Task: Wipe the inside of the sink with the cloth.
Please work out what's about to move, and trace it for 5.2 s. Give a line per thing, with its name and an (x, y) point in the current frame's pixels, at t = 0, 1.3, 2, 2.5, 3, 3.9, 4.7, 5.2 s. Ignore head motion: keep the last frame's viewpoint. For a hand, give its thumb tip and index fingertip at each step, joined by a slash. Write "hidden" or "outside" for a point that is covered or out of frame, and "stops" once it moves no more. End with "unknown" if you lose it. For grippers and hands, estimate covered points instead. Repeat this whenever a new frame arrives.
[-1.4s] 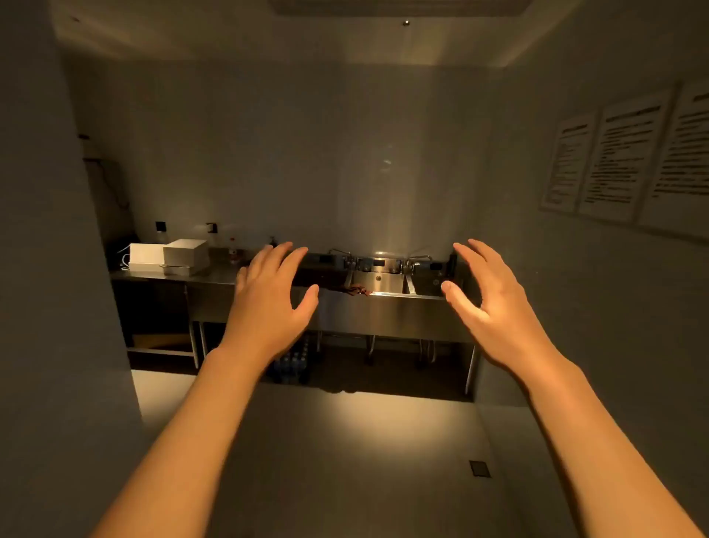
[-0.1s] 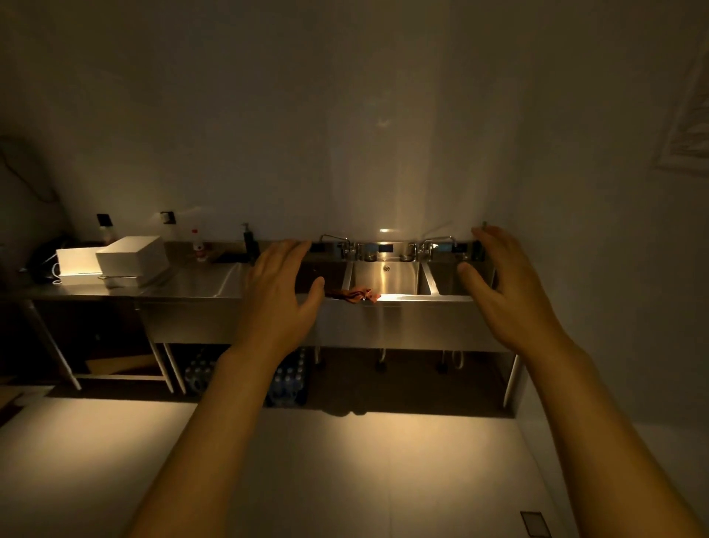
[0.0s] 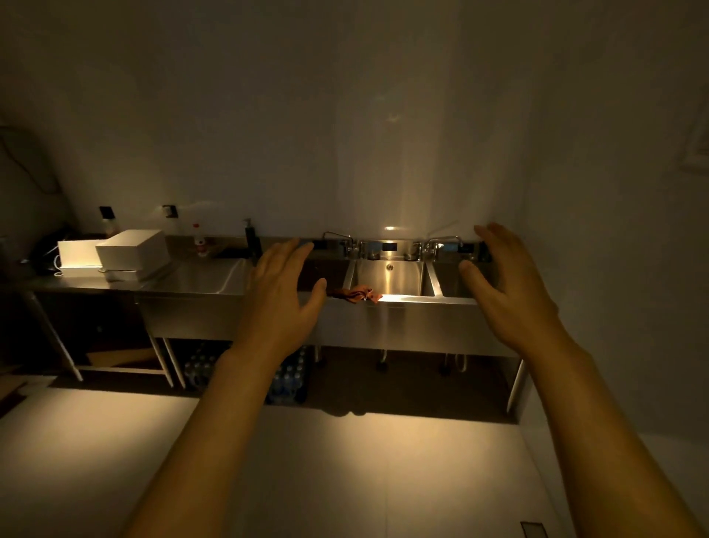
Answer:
dark red cloth: (358, 295) (358, 295) (358, 295) (358, 295) (358, 295) (321, 301) (281, 297) (324, 302)
left hand: (321, 280)/(308, 244) (292, 241)/(287, 228) (322, 249)/(318, 242) (327, 256)/(322, 251) (317, 274)/(314, 270) (279, 293)/(282, 288) (259, 293)/(258, 286) (291, 293)/(295, 286)
right hand: (465, 262)/(479, 225) (353, 222)/(361, 208) (371, 237)/(377, 228) (369, 249)/(373, 244) (348, 275)/(360, 274) (310, 292)/(313, 288) (277, 290)/(274, 284) (319, 293)/(317, 288)

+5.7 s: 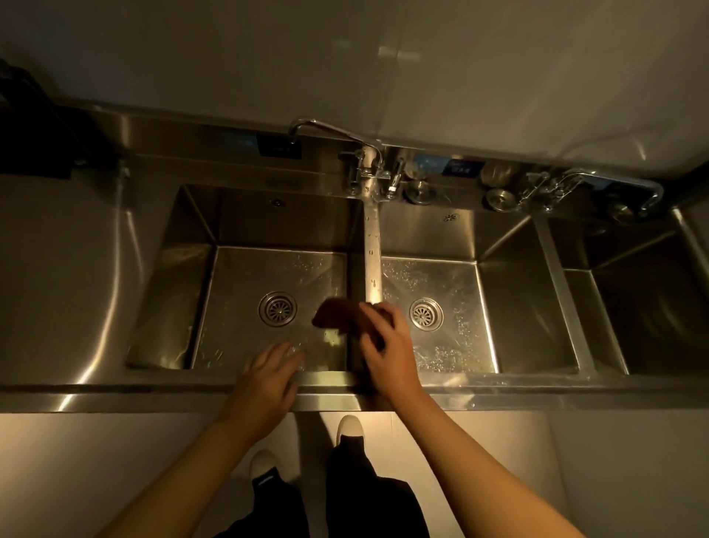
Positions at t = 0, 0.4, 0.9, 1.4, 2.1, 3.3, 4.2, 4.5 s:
dark red cloth: (352, 318) (366, 337) (364, 307) (362, 241) (361, 237) (258, 300) (169, 281) (176, 261)
left hand: (295, 386)/(303, 351) (329, 383)/(336, 346) (366, 402)/(380, 365) (378, 330)/(382, 292) (376, 327)/(380, 292) (185, 340)/(194, 313) (157, 295)/(151, 261) (157, 296)/(152, 261)
right hand: (365, 333)/(363, 304) (366, 357)/(373, 323) (373, 318)/(365, 292) (373, 251)/(364, 225) (370, 243)/(364, 223) (269, 318)/(261, 287) (182, 270)/(188, 252) (181, 244)/(191, 232)

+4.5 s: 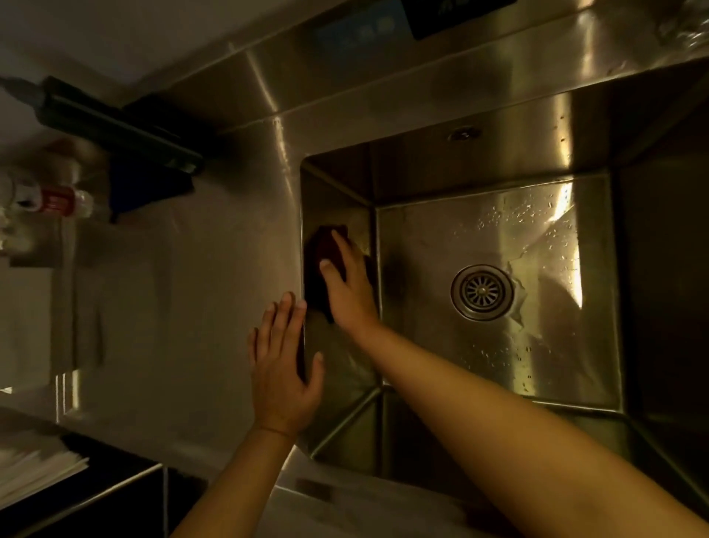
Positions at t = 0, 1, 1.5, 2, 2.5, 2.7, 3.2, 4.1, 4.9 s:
dark red cloth: (330, 270) (329, 317) (349, 241) (344, 351) (381, 383) (385, 428) (373, 419) (395, 437) (634, 360)
left hand: (317, 352)/(297, 302) (311, 355)/(299, 302) (310, 356)/(297, 302) (310, 357)/(298, 302) (315, 370)/(306, 320) (329, 416)/(318, 361) (332, 416)/(317, 366) (335, 419)/(319, 365) (531, 463)/(517, 402)
right hand: (326, 258)/(336, 230) (326, 324)/(332, 284) (349, 243)/(356, 214) (343, 351)/(350, 318) (387, 415)/(379, 357) (382, 449)/(373, 398) (366, 422)/(361, 399) (400, 453)/(388, 423) (607, 404)/(578, 367)

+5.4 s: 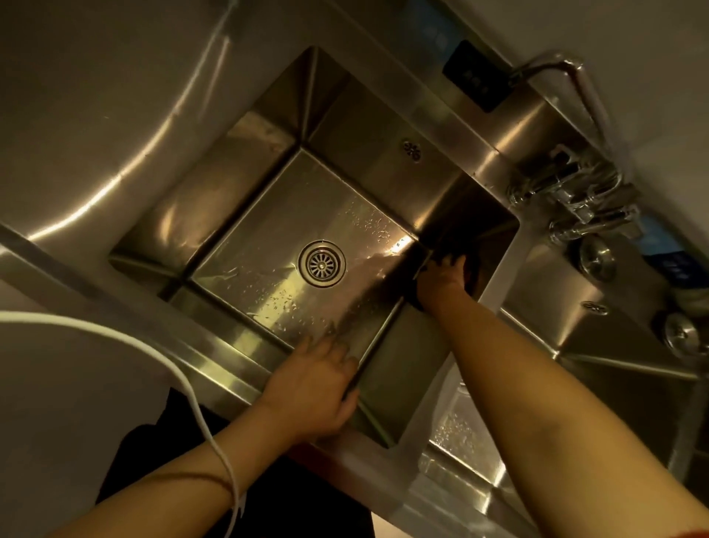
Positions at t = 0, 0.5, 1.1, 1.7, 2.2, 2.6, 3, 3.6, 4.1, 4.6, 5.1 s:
dark red cloth: (441, 277) (382, 349) (399, 267) (358, 130) (397, 193) (447, 196) (378, 160) (308, 153) (310, 184) (247, 269) (320, 191)
left hand: (355, 392)/(347, 363) (355, 392)/(344, 369) (347, 281)/(352, 266) (263, 178)/(258, 114) (250, 172)/(250, 100) (245, 179)/(248, 106) (248, 173)/(248, 105) (251, 176)/(248, 99) stops
right hand: (424, 299)/(429, 274) (361, 379)/(362, 358) (403, 280)/(392, 264) (359, 166)/(338, 150) (407, 220)/(395, 211) (444, 223)/(429, 211) (373, 182)/(360, 167) (312, 174)/(317, 150) (288, 199)/(303, 173) (244, 301)/(227, 268) (323, 221)/(319, 179)

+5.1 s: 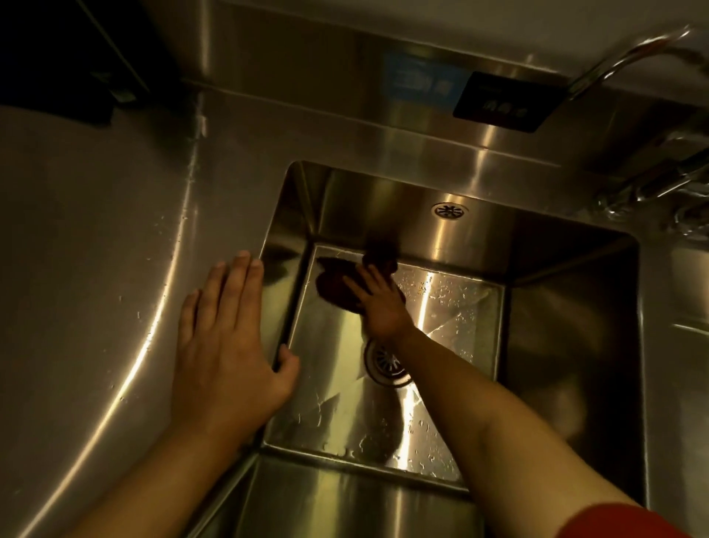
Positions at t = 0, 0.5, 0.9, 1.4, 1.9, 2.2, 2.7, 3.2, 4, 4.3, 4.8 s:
dark red cloth: (354, 283) (446, 367) (328, 416) (346, 310) (444, 378) (384, 429) (357, 421) (462, 341) (338, 401) (431, 371) (384, 286)
right hand: (371, 313)/(348, 272) (437, 401)/(438, 356) (337, 450)/(311, 422) (343, 331)/(336, 300) (437, 416)/(435, 371) (390, 462)/(360, 440) (373, 460)/(339, 434) (457, 368)/(463, 328) (359, 433)/(327, 404) (440, 401)/(427, 360) (371, 310)/(379, 269)

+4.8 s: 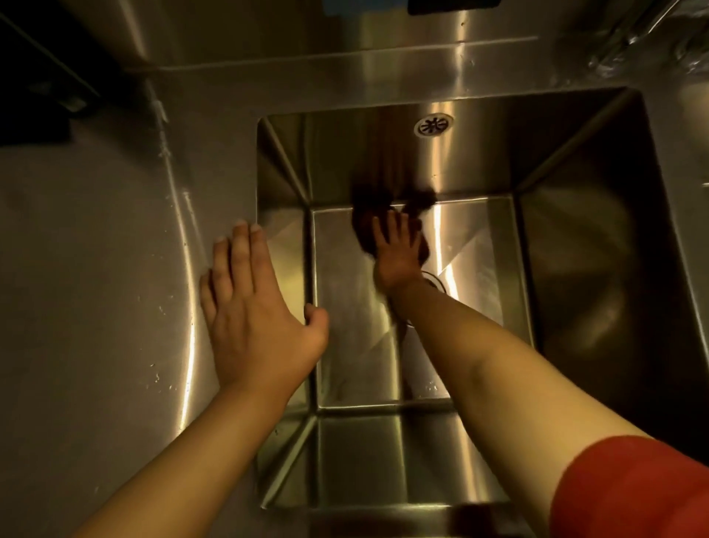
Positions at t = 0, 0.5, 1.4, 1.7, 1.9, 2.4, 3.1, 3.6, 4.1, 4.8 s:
dark red cloth: (390, 231) (389, 347) (338, 317) (353, 334) (380, 348) (580, 354) outside outside outside outside
left hand: (313, 302)/(252, 224) (310, 303)/(250, 226) (313, 302)/(250, 225) (315, 303)/(252, 227) (307, 305)/(251, 232) (379, 423)/(360, 350) outside/(630, 439) outside/(639, 466) outside/(681, 486) outside
right hand: (384, 257)/(381, 215) (417, 364)/(380, 346) (346, 351)/(323, 321) (363, 354)/(343, 326) (385, 359)/(378, 339) (632, 407)/(599, 327) outside outside outside outside

